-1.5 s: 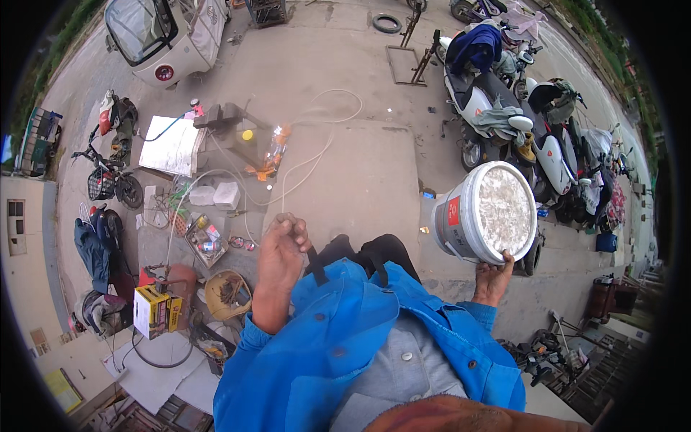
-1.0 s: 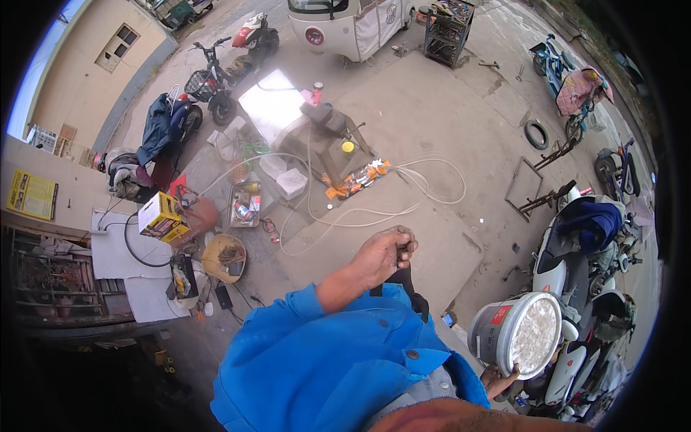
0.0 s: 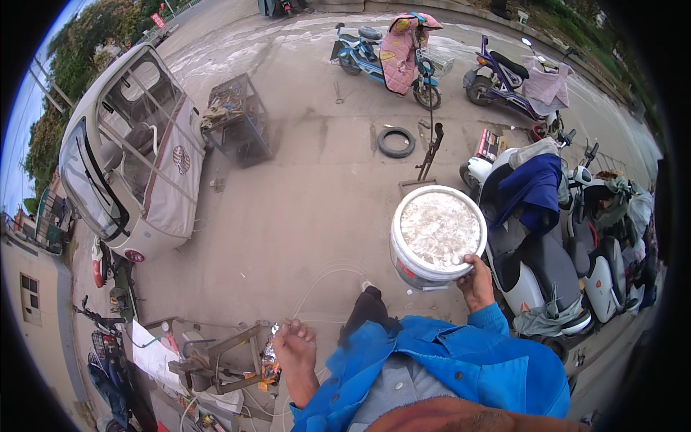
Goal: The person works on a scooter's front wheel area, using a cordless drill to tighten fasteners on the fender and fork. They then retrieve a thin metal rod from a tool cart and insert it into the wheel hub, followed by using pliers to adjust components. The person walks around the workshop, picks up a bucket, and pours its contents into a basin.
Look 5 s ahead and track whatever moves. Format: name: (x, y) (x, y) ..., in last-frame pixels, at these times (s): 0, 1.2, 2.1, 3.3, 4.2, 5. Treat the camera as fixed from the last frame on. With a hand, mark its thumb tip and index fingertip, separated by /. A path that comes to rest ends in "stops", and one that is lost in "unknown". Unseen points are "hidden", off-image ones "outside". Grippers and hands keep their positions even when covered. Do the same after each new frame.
white plastic bucket with red label: (428, 262) (330, 67) (322, 34) (341, 19) (352, 10) outside
round white bucket lid: (439, 230) (332, 55) (322, 27) (345, 12) (358, 4) outside
left hand: (283, 326)/(287, 324) (261, 93)/(262, 94) (274, 31)/(275, 32) (298, 3)/(299, 3) outside outside
right hand: (467, 257)/(464, 257) (345, 56)/(348, 60) (331, 24)/(333, 27) (348, 11)/(349, 15) (356, 7)/(359, 7) outside

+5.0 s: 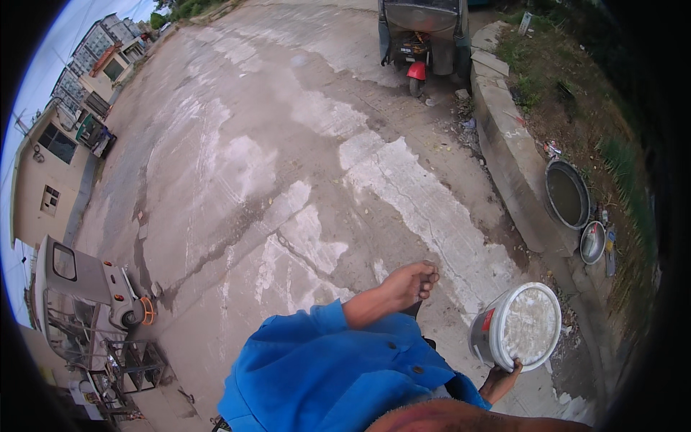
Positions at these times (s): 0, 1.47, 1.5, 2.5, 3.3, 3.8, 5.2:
white plastic bucket with red label: (497, 333) (521, 147) (521, 147) (533, 141) stops
round white bucket lid: (529, 326) (526, 137) (526, 138) (542, 116) (516, 101) (523, 106) (536, 135)
small pale wet rag: hidden hidden hidden hidden (511, 156) (522, 140) (548, 152)
left hand: (431, 270)/(433, 272) (508, 137)/(501, 138) (508, 138)/(501, 139) (530, 108)/(525, 107) (503, 94)/(501, 96) (511, 97)/(507, 98) (529, 145)/(535, 136)
right hand: (521, 362)/(517, 355) (537, 151)/(537, 158) (537, 152)/(537, 159) (551, 148)/(548, 152) (514, 145)/(510, 151) (525, 134)/(523, 135) (556, 156)/(552, 153)

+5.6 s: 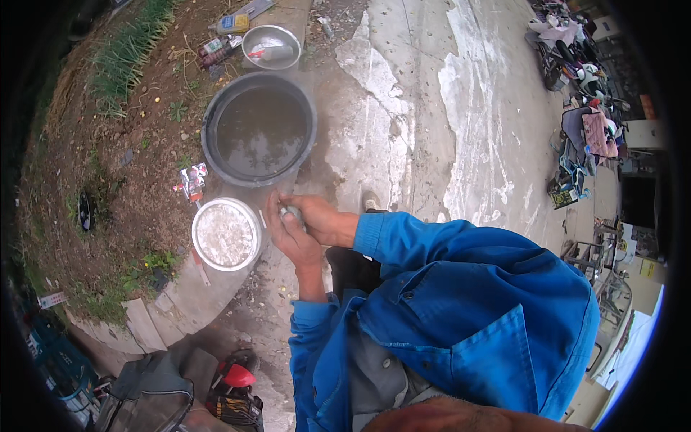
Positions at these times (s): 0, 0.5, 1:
left hand: (290, 211)/(280, 190) (386, 204)/(384, 199) (464, 140)/(465, 135)
right hand: (285, 193)/(276, 201) (349, 174)/(346, 190) (446, 104)/(434, 110)

